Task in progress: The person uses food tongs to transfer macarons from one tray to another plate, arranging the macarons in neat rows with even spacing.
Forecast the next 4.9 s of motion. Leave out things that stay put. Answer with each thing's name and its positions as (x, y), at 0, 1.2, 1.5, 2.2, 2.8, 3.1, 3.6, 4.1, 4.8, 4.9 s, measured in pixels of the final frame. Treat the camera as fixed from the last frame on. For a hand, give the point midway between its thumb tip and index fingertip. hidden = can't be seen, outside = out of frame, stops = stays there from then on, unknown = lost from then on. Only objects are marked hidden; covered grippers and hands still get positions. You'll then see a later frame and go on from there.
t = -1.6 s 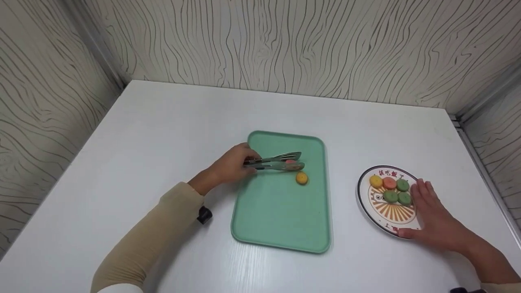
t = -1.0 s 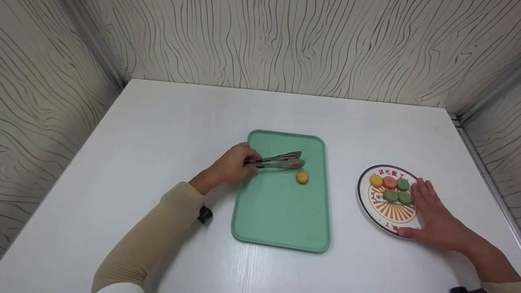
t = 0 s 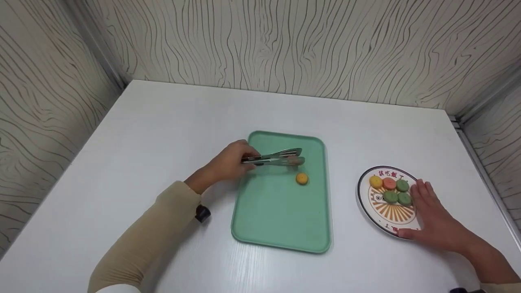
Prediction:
metal food tongs: (265, 160) (272, 156) (280, 158) (310, 163) (329, 170) (340, 176) (350, 182) (354, 184) stops
pink macaron: (293, 160) (300, 158) (309, 160) (337, 168) (355, 175) (366, 181) (374, 188) (378, 191) (376, 195) (376, 195)
left hand: (264, 169) (269, 167) (277, 167) (303, 171) (320, 178) (330, 183) (340, 189) (343, 191) stops

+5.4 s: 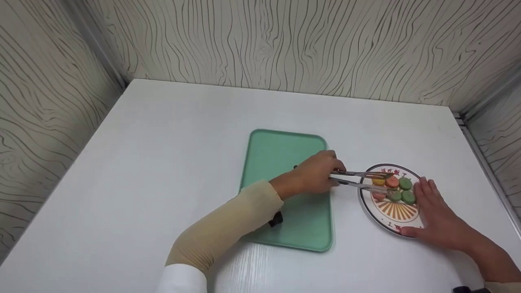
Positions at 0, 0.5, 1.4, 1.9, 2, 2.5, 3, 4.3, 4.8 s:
metal food tongs: (356, 179) (350, 168) (315, 160) (302, 160) (299, 161) (288, 165) (278, 168) (278, 173) (277, 173)
left hand: (347, 186) (342, 176) (309, 168) (297, 169) (294, 170) (284, 173) (275, 177) (275, 181) (274, 181)

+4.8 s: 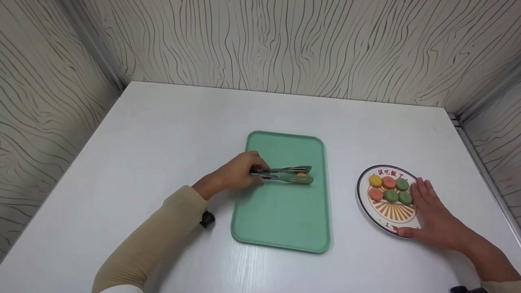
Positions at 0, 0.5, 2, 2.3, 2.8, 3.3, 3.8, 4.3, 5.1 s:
metal food tongs: (275, 174) (276, 174) (294, 170) (305, 173) (323, 178) (342, 184) (355, 196) (361, 200) (363, 201)
yellow macaron: (301, 177) (302, 177) (321, 174) (332, 178) (349, 185) (366, 192) (379, 202) (382, 206) (383, 208)
left hand: (272, 182) (272, 182) (289, 178) (300, 179) (315, 184) (331, 191) (342, 200) (348, 205) (350, 207)

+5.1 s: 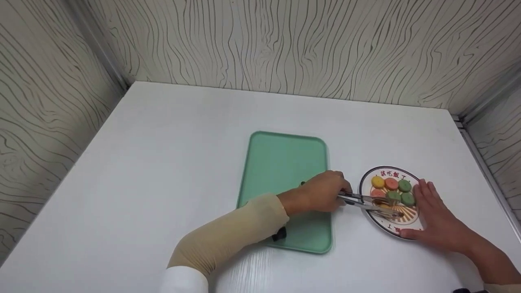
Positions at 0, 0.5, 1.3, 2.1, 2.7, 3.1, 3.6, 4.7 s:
metal food tongs: (366, 202) (365, 200) (364, 201) (343, 180) (299, 165) (281, 160) (259, 158) (193, 154)
left hand: (352, 208) (351, 207) (352, 207) (333, 188) (295, 175) (276, 171) (255, 170) (194, 170)

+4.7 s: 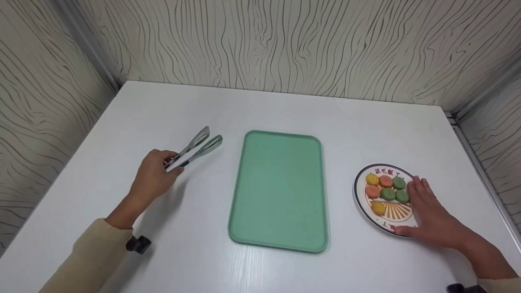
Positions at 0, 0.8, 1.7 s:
metal food tongs: (187, 155) (178, 154) (181, 170)

